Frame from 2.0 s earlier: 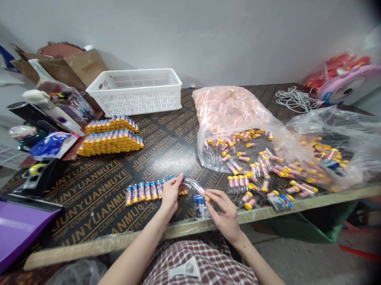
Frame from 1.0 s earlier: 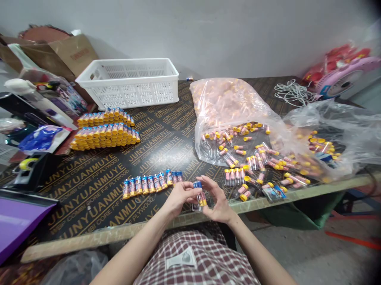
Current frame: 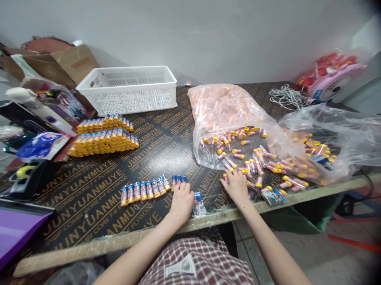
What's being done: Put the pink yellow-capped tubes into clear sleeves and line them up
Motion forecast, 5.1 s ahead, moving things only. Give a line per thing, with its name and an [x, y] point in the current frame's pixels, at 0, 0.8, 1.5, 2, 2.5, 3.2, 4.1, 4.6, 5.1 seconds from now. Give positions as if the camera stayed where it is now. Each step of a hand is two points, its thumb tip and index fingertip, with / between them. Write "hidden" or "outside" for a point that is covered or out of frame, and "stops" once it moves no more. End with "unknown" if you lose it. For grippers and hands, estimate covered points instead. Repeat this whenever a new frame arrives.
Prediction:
pink tube with yellow cap: [226, 181] [214, 185] [198, 190] [198, 197] [201, 201] [142, 187] hidden hidden hidden
clear sleeve with blue top: [198, 203] [196, 192] [187, 182] [197, 194] [201, 198] [143, 184] hidden hidden hidden
row of sleeved tubes: [150, 189] [150, 189] [150, 189] [150, 189] [150, 189] [151, 188] [146, 188] [147, 189] [155, 176]
left hand: [196, 199]/[192, 196] [194, 191]/[190, 189] [182, 174]/[184, 181] [200, 190]/[198, 193] [204, 196]/[202, 198] [149, 182]/[144, 183] [171, 191]/[170, 178] [141, 213]/[140, 191] [151, 195]/[150, 177]
right hand: [223, 178]/[224, 171] [217, 190]/[214, 184] [207, 199]/[201, 189] [205, 203]/[204, 179] [207, 211]/[203, 182] [187, 185]/[188, 172] [182, 180]/[180, 170] [173, 200]/[165, 186] [181, 182]/[177, 168]

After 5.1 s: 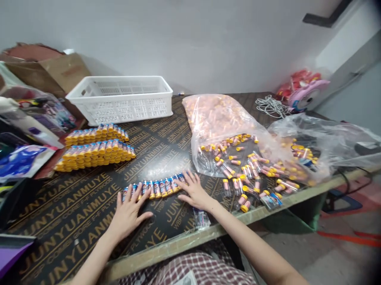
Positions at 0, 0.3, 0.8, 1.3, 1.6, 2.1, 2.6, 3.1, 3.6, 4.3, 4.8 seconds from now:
pink tube with yellow cap: hidden [219, 161] [215, 176] [216, 180] [208, 188] [202, 196] [199, 201] [195, 203] [192, 205] [204, 215] [204, 214]
clear sleeve with blue top: hidden hidden [202, 215] [201, 213] [186, 195] [184, 194] [183, 194] [187, 196] [185, 199] [202, 211] [203, 210]
left hand: [151, 210]/[150, 190] [174, 204]/[177, 200] [196, 210]/[195, 213] [195, 205]/[192, 208] [186, 194]/[181, 192] [181, 188]/[179, 192] [177, 187]/[179, 191] [180, 189]/[180, 192] [178, 189]/[178, 194] [205, 207]/[204, 207] [205, 207]/[202, 206]
right hand: [182, 193]/[178, 178] [216, 160]/[220, 154] [213, 177]/[211, 171] [215, 182]/[212, 176] [215, 195]/[212, 185] [210, 207]/[206, 197] [208, 210]/[201, 201] [205, 212]/[198, 206] [205, 214]/[195, 209] [208, 220]/[201, 194] [207, 220]/[203, 193]

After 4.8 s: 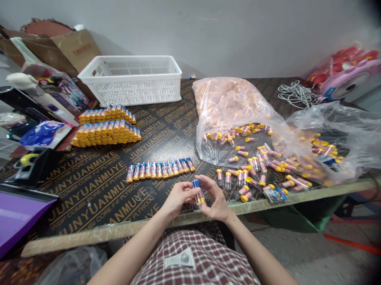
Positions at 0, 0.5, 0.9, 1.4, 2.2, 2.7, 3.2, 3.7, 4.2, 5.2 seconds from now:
pink tube with yellow cap: [200, 196] [200, 194] [189, 164] hidden hidden hidden hidden hidden hidden hidden
clear sleeve with blue top: [199, 193] [198, 190] [188, 162] hidden hidden hidden hidden hidden hidden hidden
pink tube with yellow cap: [220, 177] [220, 177] [220, 173] [219, 173] [212, 176] [206, 178] [196, 185] [202, 193] [203, 193] hidden
clear sleeve with blue top: hidden hidden hidden [198, 198] [192, 181] [188, 174] [189, 177] [200, 189] [201, 189] hidden
left hand: [201, 190]/[199, 190] [201, 185]/[197, 187] [192, 160]/[186, 152] [196, 194]/[192, 193] [191, 180]/[185, 177] [184, 169]/[183, 172] [191, 173]/[189, 171] [204, 186]/[204, 188] [204, 186]/[204, 189] [195, 188]/[190, 187]
right hand: [203, 203]/[201, 177] [201, 200]/[204, 173] [215, 170]/[217, 162] [214, 170]/[216, 165] [216, 180]/[214, 175] [213, 187]/[210, 178] [205, 192]/[198, 182] [206, 199]/[201, 175] [207, 201]/[204, 175] [223, 173]/[217, 169]

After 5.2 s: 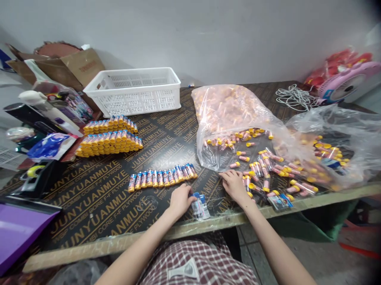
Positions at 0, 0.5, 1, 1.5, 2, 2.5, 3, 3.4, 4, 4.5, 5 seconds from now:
pink tube with yellow cap: [226, 176] [212, 184] [214, 191] [203, 200] [198, 199] [199, 201] [199, 204] [183, 183] hidden hidden hidden
clear sleeve with blue top: [198, 206] [198, 204] [191, 189] [188, 187] [190, 190] [197, 198] [198, 200] [182, 180] hidden hidden hidden
pink tube with yellow cap: [232, 191] [232, 191] [232, 191] [232, 191] [232, 191] [232, 191] [232, 191] [232, 191] [232, 189] [219, 187] [210, 188]
clear sleeve with blue top: hidden hidden hidden hidden hidden hidden hidden hidden [200, 206] [199, 206] [189, 184]
left hand: [196, 196]/[192, 195] [193, 197]/[192, 198] [190, 187]/[188, 187] [182, 182]/[182, 185] [191, 187]/[186, 183] [199, 195]/[199, 196] [200, 196]/[197, 198] [185, 179]/[179, 177] [196, 197]/[191, 197] [194, 198]/[193, 200] [188, 182]/[185, 182]
right hand: [224, 179]/[218, 176] [218, 185]/[216, 179] [212, 191]/[207, 183] [198, 200]/[200, 177] [195, 206]/[198, 181] [203, 208]/[201, 181] [204, 211]/[201, 182] [204, 204]/[210, 175] [227, 184]/[230, 177] [221, 187]/[218, 181] [218, 198]/[215, 190]

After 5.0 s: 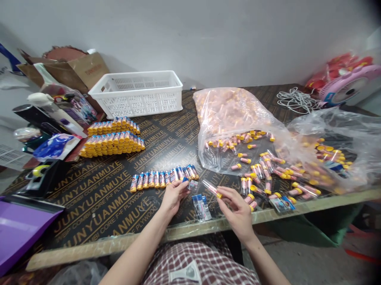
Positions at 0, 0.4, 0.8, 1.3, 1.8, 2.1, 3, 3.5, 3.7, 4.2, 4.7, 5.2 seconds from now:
pink tube with yellow cap: [212, 189] [206, 192] [203, 197] [206, 207] [206, 206] [206, 205] hidden hidden hidden hidden hidden hidden
clear sleeve with blue top: [190, 184] [191, 185] [198, 191] [205, 203] [205, 202] [205, 201] hidden hidden hidden hidden hidden hidden
pink tube with yellow cap: [236, 167] [236, 167] [236, 167] [236, 167] [236, 167] [236, 167] [236, 166] [216, 187] [212, 191] [210, 194] [208, 194] [205, 195]
clear sleeve with blue top: hidden hidden hidden hidden hidden hidden hidden [199, 206] [200, 206] [195, 195] [194, 205] [187, 192]
left hand: [190, 183]/[187, 183] [186, 179]/[185, 182] [199, 188]/[197, 183] [208, 199]/[206, 199] [209, 199]/[205, 200] [208, 199]/[205, 200] [191, 185]/[188, 187] [195, 198]/[195, 200] [195, 199]/[195, 201] [194, 195]/[188, 190] [190, 199]/[192, 197] [182, 187]/[182, 196]
right hand: [220, 199]/[216, 191] [216, 203]/[211, 194] [211, 204]/[207, 189] [210, 215]/[206, 186] [210, 215]/[208, 185] [209, 214]/[207, 185] [235, 169]/[233, 165] [217, 188]/[215, 184] [215, 194]/[212, 188] [219, 202]/[214, 195] [217, 202]/[212, 195] [214, 205]/[209, 197]

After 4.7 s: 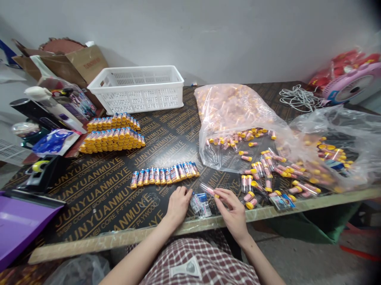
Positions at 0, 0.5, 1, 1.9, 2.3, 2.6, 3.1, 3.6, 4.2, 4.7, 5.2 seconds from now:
pink tube with yellow cap: [209, 191] [206, 192] [196, 194] [202, 207] [202, 207] [184, 185] hidden hidden hidden hidden hidden
clear sleeve with blue top: [194, 202] [188, 189] [191, 189] [201, 203] [201, 203] [183, 182] hidden hidden hidden hidden hidden
pink tube with yellow cap: hidden hidden hidden [243, 184] [243, 184] [243, 184] [245, 182] [236, 179] [209, 189] [202, 193] [196, 196]
clear sleeve with blue top: hidden hidden hidden hidden hidden [192, 201] [192, 201] [192, 200] [189, 192] stops
left hand: [190, 195]/[193, 193] [183, 184]/[182, 193] [187, 183]/[189, 183] [204, 198]/[202, 201] [204, 199]/[202, 201] [188, 180]/[183, 180] [184, 180]/[179, 182] [187, 193]/[186, 196] [187, 190]/[183, 189] [181, 179]/[180, 183] [190, 184]/[187, 182]
right hand: [217, 199]/[213, 192] [215, 202]/[210, 194] [205, 205]/[199, 196] [207, 217]/[202, 188] [207, 217]/[203, 187] [206, 211]/[211, 180] [235, 182]/[239, 174] [234, 180]/[235, 166] [214, 196]/[209, 188] [211, 205]/[206, 195] [208, 208]/[200, 197]

